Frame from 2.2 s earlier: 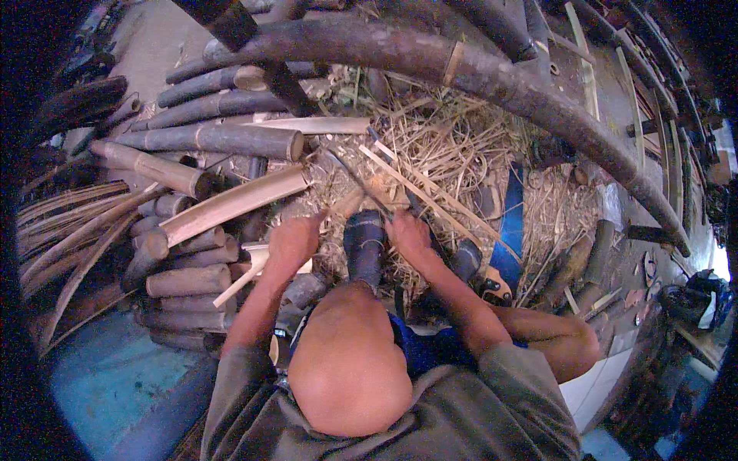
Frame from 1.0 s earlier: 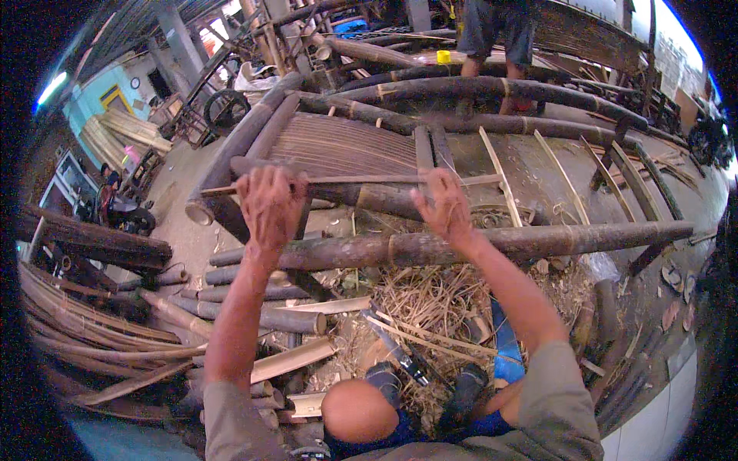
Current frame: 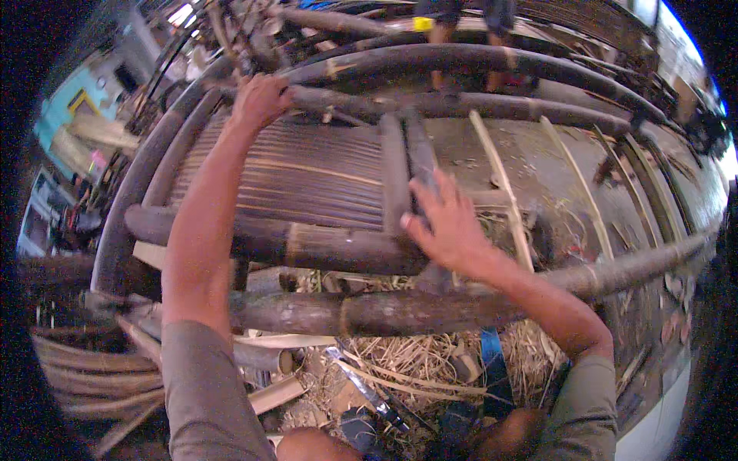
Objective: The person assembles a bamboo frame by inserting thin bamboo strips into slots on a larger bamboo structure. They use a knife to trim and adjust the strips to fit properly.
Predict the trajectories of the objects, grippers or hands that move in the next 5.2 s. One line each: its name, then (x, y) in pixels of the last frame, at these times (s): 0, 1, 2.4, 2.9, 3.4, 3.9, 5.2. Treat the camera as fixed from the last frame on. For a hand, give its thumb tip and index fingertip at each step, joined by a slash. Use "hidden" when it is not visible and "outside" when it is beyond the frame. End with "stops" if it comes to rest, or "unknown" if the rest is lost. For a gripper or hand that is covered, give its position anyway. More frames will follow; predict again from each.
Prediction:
thin brown bamboo strip: (291, 101) (284, 116) (287, 119) (286, 119) (291, 116) (303, 128) (292, 126)
left hand: (293, 93)/(283, 93) (273, 94)/(259, 107) (278, 102)/(263, 111) (277, 103)/(260, 113) (286, 95)/(270, 102) (300, 114)/(289, 124) (264, 107)/(247, 125)
right hand: (411, 218)/(421, 184) (299, 122)/(309, 119) (298, 123)/(306, 114) (300, 124)/(305, 116) (304, 106)/(315, 104) (324, 121)/(347, 140) (322, 118)/(336, 139)

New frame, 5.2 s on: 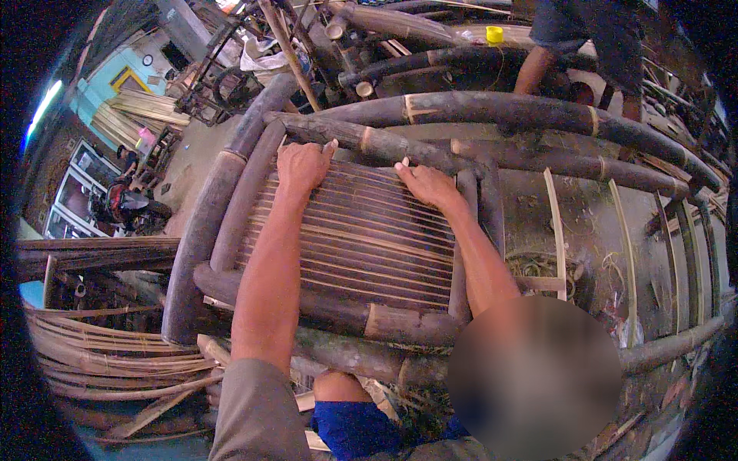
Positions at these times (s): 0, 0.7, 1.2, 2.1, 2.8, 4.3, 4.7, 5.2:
left hand: (334, 145)/(315, 159) (398, 291)/(382, 258) (376, 280)/(367, 280) (345, 281)/(343, 299) (344, 277)/(343, 295) (363, 286)/(358, 298) (370, 285)/(361, 292) (217, 245)/(189, 226)
right hand: (397, 165)/(408, 182) (409, 161)/(413, 170) (397, 223)/(411, 194) (404, 204)/(435, 160) (379, 229)/(399, 195) (388, 220)/(408, 186) (411, 272)/(416, 239) (417, 339)/(433, 294)

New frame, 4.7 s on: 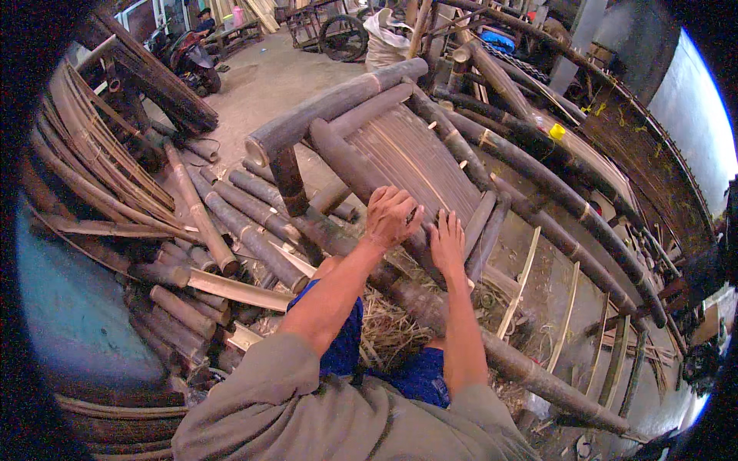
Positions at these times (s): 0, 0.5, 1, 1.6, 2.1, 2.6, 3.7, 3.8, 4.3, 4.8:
long pale bamboo offcuts: hidden hidden hidden (365, 360) (365, 360) (365, 360) (365, 360) (365, 360) (387, 338) (388, 335)
left hand: (420, 207)/(410, 209) (330, 121)/(314, 95) (290, 123)/(277, 99) (293, 127)/(279, 102) unknown
right hand: (431, 227)/(443, 211) (409, 274)/(440, 246) (438, 302)/(468, 290) (458, 309)/(465, 321) (456, 320)/(467, 328) (455, 304)/(462, 314) (337, 380)/(355, 374) (344, 386)/(361, 380) (351, 386)/(360, 383) (370, 375)/(358, 370)

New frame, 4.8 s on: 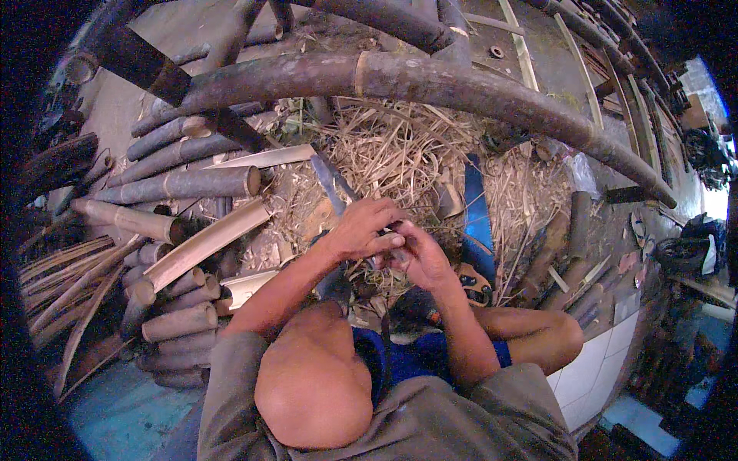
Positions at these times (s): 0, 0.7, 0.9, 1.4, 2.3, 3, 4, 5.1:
long knife with dark handle: (337, 196) (343, 212) (350, 216) (345, 246) (262, 212) (260, 225) (273, 233) (330, 205)
dark-skinned bamboo strip: (386, 234) (230, 173) (244, 187) (245, 207) (255, 219) stops
long pale bamboo offcuts: (396, 157) (398, 137) stops
left hand: (402, 245)/(404, 217) (164, 168)/(215, 143) (175, 184)/(217, 160) (158, 199)/(187, 195) (163, 215)/(196, 232) (156, 226)/(186, 232) (179, 218)/(208, 226) (161, 222)/(188, 238)
right hand: (405, 226)/(386, 230) (360, 255)/(377, 235) (368, 257)/(380, 242) (346, 268)/(356, 256) (305, 267)/(316, 252) (319, 264)/(331, 253) (301, 268)/(312, 250) (349, 241)/(362, 237)

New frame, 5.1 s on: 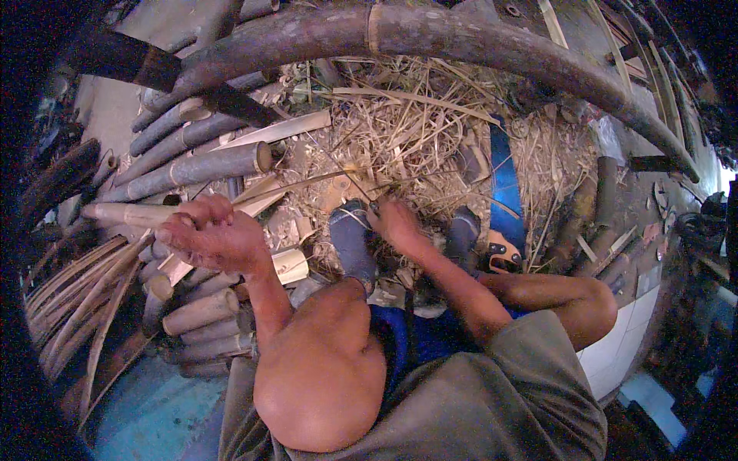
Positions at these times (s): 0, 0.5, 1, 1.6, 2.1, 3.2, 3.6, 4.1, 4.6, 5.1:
long knife with dark handle: (348, 175) (348, 164) (310, 186) (304, 214) (300, 226) (293, 142) (263, 138) (251, 146) (241, 129) (240, 129)
dark-skinned bamboo strip: (265, 195) (256, 191) (316, 196) (322, 203) (320, 209) (259, 153) (286, 183) (290, 185) (291, 177) (267, 187)
left hand: (161, 217)/(194, 228) (257, 187)/(267, 193) (317, 227)/(319, 246) (318, 230)/(315, 247) (314, 239)/(321, 245) (266, 145)/(264, 129) (300, 181)/(289, 164) (305, 189)/(293, 169) (306, 184)/(292, 166) (261, 181)/(261, 185)
right hand: (370, 212)/(384, 206) (387, 204)/(397, 191) (366, 197)/(374, 184) (359, 225)/(367, 206) (360, 237)/(369, 218) (330, 254)/(328, 205) (311, 205)/(301, 206) (304, 210)/(296, 220) (302, 214)/(294, 172) (300, 198)/(295, 162)

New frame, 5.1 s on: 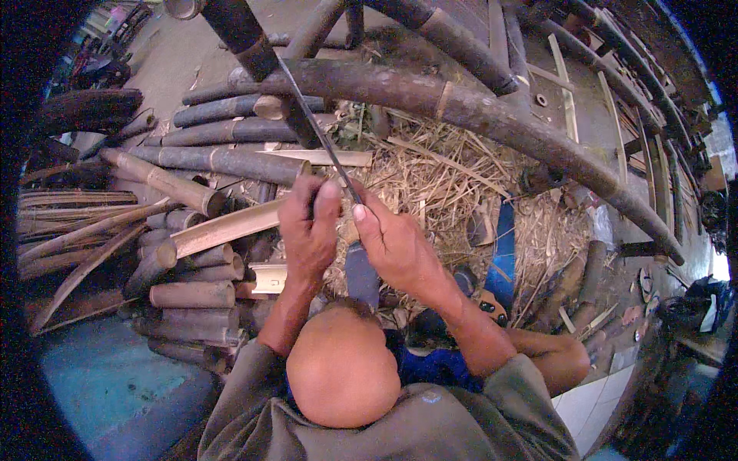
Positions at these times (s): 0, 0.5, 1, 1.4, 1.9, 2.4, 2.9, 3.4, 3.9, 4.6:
long knife with dark handle: (324, 141) (322, 188) (341, 192) (342, 194) (346, 219) (360, 228) (385, 226) (361, 220) (302, 183) (386, 219)
dark-skinned bamboo strip: (332, 194) (320, 202) (358, 200) (338, 200) (328, 204) (323, 202) (332, 190) (337, 191) (344, 192) (316, 177)
left hand: (331, 187)/(326, 191) (275, 192)/(295, 187) (309, 172)/(322, 192) (248, 177)/(270, 170) (222, 193)/(247, 183) (216, 179)/(240, 170) (226, 150)/(266, 171) (236, 172)/(272, 187) (264, 164)/(289, 189) (302, 167)/(315, 178)
right hand: (359, 210)/(356, 183) (347, 246)/(356, 228) (364, 259)/(377, 251) (355, 252)/(363, 246) (351, 249)/(361, 246) (363, 246)/(374, 245) (384, 252)/(394, 252) (367, 247)/(380, 242) (338, 255)/(348, 243) (391, 250)/(402, 250)

